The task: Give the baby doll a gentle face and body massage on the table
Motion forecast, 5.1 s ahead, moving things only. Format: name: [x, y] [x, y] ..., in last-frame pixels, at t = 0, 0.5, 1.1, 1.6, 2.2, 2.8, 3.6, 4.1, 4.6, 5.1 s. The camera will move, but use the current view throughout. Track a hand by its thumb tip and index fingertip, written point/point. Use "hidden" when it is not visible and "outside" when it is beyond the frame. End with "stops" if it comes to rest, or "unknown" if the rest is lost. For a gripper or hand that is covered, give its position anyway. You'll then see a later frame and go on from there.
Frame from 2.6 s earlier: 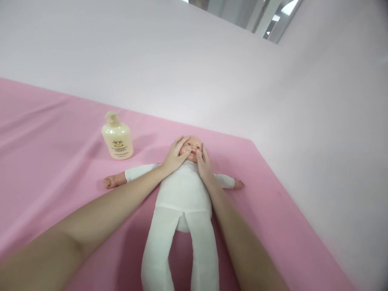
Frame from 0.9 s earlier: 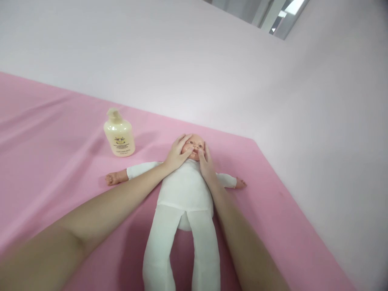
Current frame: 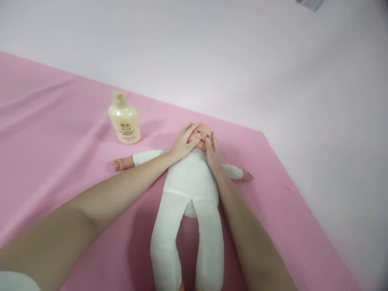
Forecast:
left hand: [200, 137]/[200, 125] [200, 137]/[199, 124] [198, 137]/[193, 124] [197, 137]/[193, 124] [197, 136]/[201, 131] [198, 137]/[199, 125] [197, 138]/[195, 123] [198, 137]/[195, 123] [197, 137]/[192, 123] [190, 131]/[193, 124]

